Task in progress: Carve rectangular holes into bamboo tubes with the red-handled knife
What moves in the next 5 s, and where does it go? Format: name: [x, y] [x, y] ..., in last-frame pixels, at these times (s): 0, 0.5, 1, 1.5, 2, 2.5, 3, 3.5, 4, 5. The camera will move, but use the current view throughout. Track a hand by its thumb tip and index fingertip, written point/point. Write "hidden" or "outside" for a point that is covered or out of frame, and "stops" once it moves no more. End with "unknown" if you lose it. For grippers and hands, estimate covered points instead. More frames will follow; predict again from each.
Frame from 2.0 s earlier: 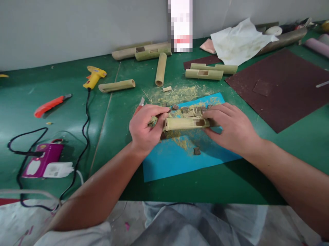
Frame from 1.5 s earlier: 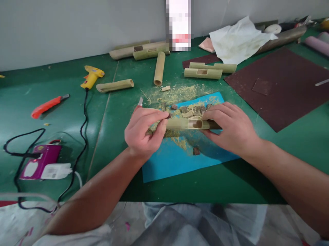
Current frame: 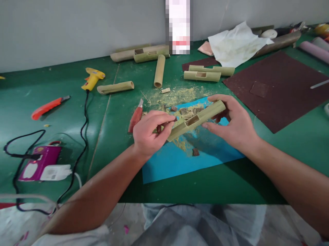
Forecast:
green bamboo tube with rectangular hole: [196, 121] [198, 123] [198, 132] stops
small thin metal blade: [175, 120] [181, 127] [186, 135] [189, 140] hidden hidden hidden hidden hidden hidden
left hand: [171, 120]/[175, 120] [176, 127]/[181, 127] [182, 133]/[187, 135] [187, 139]/[191, 140] [190, 142]/[194, 141] [191, 142]/[194, 142] [192, 144]/[194, 144] [192, 145]/[197, 139] [192, 147]/[197, 137] [184, 153]/[187, 142]
right hand: [203, 123]/[206, 101] [204, 116]/[209, 113] [205, 109]/[208, 116] [206, 107]/[211, 116] [203, 108]/[208, 112] stops

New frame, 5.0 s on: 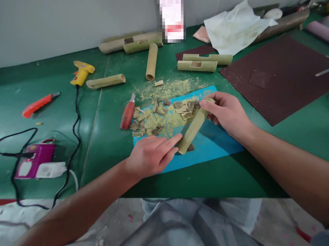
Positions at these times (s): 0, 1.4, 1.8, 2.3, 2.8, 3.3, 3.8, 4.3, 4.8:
green bamboo tube with rectangular hole: [195, 126] [193, 117] [197, 128] [196, 131] [195, 133] stops
small thin metal blade: hidden [176, 111] [186, 130] [192, 135] hidden hidden hidden hidden hidden
left hand: [178, 149]/[182, 137] [176, 114]/[176, 112] [186, 132]/[186, 129] [188, 134]/[194, 134] [193, 145]/[189, 152] [191, 146]/[190, 153] [190, 152]/[187, 156] [184, 150]/[193, 150] [184, 154]/[191, 156]
right hand: [196, 102]/[204, 107] [208, 87]/[214, 98] [200, 96]/[203, 104] [196, 100]/[198, 108] [192, 103]/[192, 111] [189, 104]/[195, 113] [188, 103]/[195, 114] [186, 106]/[197, 114] [189, 105]/[190, 114]

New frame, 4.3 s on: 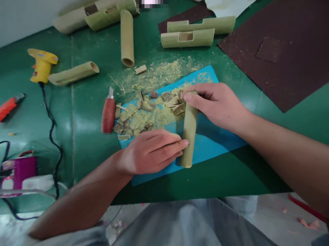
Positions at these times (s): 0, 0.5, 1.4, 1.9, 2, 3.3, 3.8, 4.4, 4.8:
left hand: [179, 151]/[189, 150] [179, 156]/[188, 158] [185, 148]/[190, 147] [182, 146]/[188, 150] [181, 148]/[188, 153] [198, 134]/[187, 112] [182, 160]/[191, 167] [181, 151]/[188, 154] [179, 156]/[184, 157]
right hand: [177, 97]/[191, 106] [181, 95]/[183, 107] [182, 90]/[191, 104] stops

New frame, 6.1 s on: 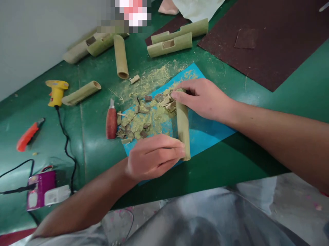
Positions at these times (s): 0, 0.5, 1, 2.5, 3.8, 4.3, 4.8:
left hand: [181, 154]/[185, 153] [182, 156]/[188, 154] [182, 153]/[187, 154] [182, 145]/[184, 146] [180, 143]/[183, 143] [180, 145]/[181, 147] [182, 151]/[183, 152]
right hand: [172, 94]/[189, 100] [170, 93]/[188, 101] [169, 94]/[188, 101] [172, 94]/[188, 102] [171, 96]/[190, 102] [172, 98]/[187, 104] [171, 100]/[185, 106]

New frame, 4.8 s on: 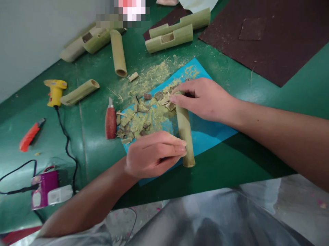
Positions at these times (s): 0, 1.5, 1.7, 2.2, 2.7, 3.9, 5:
left hand: [183, 151]/[185, 153] [181, 145]/[187, 148] [183, 146]/[186, 147] [181, 138]/[185, 139] [181, 142]/[186, 144] [183, 145]/[188, 148] [183, 143]/[187, 145]
right hand: [171, 98]/[187, 104] [190, 157]/[163, 114] [187, 160]/[165, 110] [188, 160]/[167, 112] [188, 161]/[168, 114] [188, 162]/[166, 114] [187, 159]/[166, 116]

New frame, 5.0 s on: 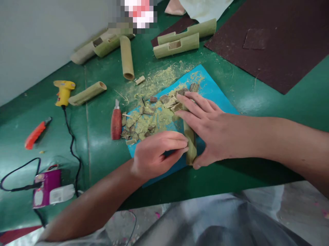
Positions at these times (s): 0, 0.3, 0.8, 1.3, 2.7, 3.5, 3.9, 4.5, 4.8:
small thin metal blade: hidden [176, 128] [175, 129] [175, 128] [183, 140] hidden hidden hidden hidden
left hand: [187, 146]/[191, 148] [178, 129]/[173, 125] [175, 127]/[170, 123] [175, 128]/[173, 126] [181, 139]/[190, 141] [187, 143]/[196, 142] [187, 142]/[196, 140] [188, 149]/[196, 151] [187, 147]/[195, 149]
right hand: [191, 162]/[171, 118] [179, 150]/[170, 117] [178, 128]/[180, 136] [178, 128]/[179, 135] [195, 122]/[185, 121] [195, 119]/[180, 118] [196, 117]/[176, 116] stops

